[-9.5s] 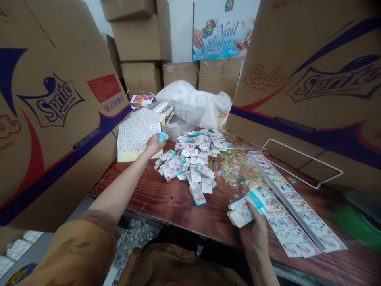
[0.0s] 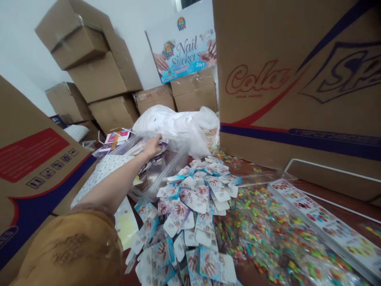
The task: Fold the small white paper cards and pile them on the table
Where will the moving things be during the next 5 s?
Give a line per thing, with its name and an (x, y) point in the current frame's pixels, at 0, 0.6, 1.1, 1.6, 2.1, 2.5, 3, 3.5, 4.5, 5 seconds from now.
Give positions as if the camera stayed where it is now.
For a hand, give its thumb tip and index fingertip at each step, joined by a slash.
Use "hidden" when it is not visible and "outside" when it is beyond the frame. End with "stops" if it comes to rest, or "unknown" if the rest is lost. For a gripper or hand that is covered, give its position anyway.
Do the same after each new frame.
stack of blue and white cards: hidden outside outside outside outside outside outside (372, 221) outside outside
stack of purple and white cards: (161, 147) (172, 153) outside outside outside outside outside outside outside outside
left hand: (160, 147)/(162, 141) (176, 160)/(162, 150) outside outside outside/(280, 271) outside/(276, 258) outside outside outside outside

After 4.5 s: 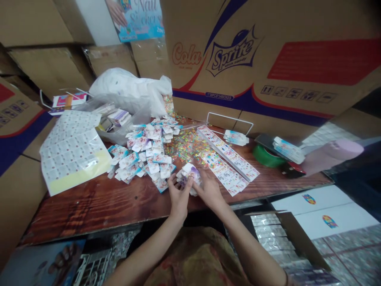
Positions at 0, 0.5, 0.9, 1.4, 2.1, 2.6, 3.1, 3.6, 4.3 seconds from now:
stack of purple and white cards: (189, 177) (195, 177) (193, 176) (199, 185) (201, 181) (198, 178) (197, 176) stops
small white and purple card: hidden hidden hidden hidden hidden hidden hidden (188, 198) (177, 196)
left hand: (188, 177)/(177, 173) (196, 177)/(194, 167) (199, 180)/(198, 162) (204, 192)/(204, 171) (205, 191)/(205, 169) (200, 196)/(201, 177) (204, 195)/(205, 177) (200, 207)/(196, 207) (179, 189)/(179, 184)
right hand: (191, 180)/(196, 167) (195, 182)/(200, 172) (198, 184)/(203, 180) (199, 193)/(207, 183) (205, 191)/(213, 185) (203, 191)/(206, 188) (210, 186)/(209, 190) (192, 199)/(190, 204) (179, 186)/(182, 186)

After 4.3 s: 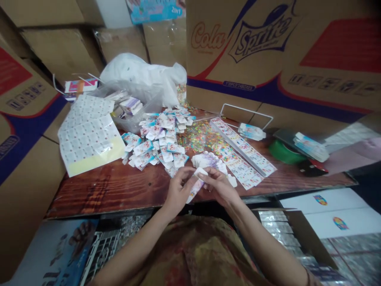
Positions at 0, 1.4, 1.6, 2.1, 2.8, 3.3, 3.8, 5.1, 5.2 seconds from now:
small white and purple card: (196, 184) (155, 139) (150, 129) hidden hidden hidden hidden hidden hidden
small white and purple card: hidden hidden hidden (225, 181) (215, 188) (209, 184) (207, 185) (164, 131) hidden
left hand: (198, 177)/(197, 174) (155, 140)/(159, 136) (162, 136)/(160, 129) (213, 189)/(212, 184) (225, 198)/(221, 195) (225, 197)/(216, 188) (205, 176)/(207, 178) (163, 129)/(165, 121) (159, 124)/(156, 110)
right hand: (200, 174)/(201, 175) (204, 175)/(209, 159) (236, 172)/(237, 167) (222, 178)/(225, 180) (219, 185)/(217, 190) (217, 177)/(217, 175) (213, 179)/(211, 178) (229, 183)/(231, 181) (223, 184)/(229, 182)

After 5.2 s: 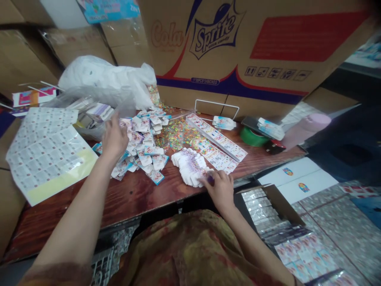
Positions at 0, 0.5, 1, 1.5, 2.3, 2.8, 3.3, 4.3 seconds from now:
small white and purple card: (208, 179) (205, 179) (191, 186) (193, 186) (192, 187) (183, 187) hidden hidden
left hand: (127, 129)/(121, 115) (207, 185)/(206, 163) (208, 193)/(197, 198) (197, 181)/(194, 174) (187, 178)/(188, 171) (176, 170)/(179, 168) (146, 135)/(144, 126) (206, 184)/(202, 178)
right hand: (202, 177)/(208, 174) (208, 173)/(207, 176) (198, 182)/(198, 186) (196, 179)/(195, 174) (197, 180)/(196, 179) (199, 186)/(195, 177) (197, 173)/(200, 175) (204, 177)/(202, 181)

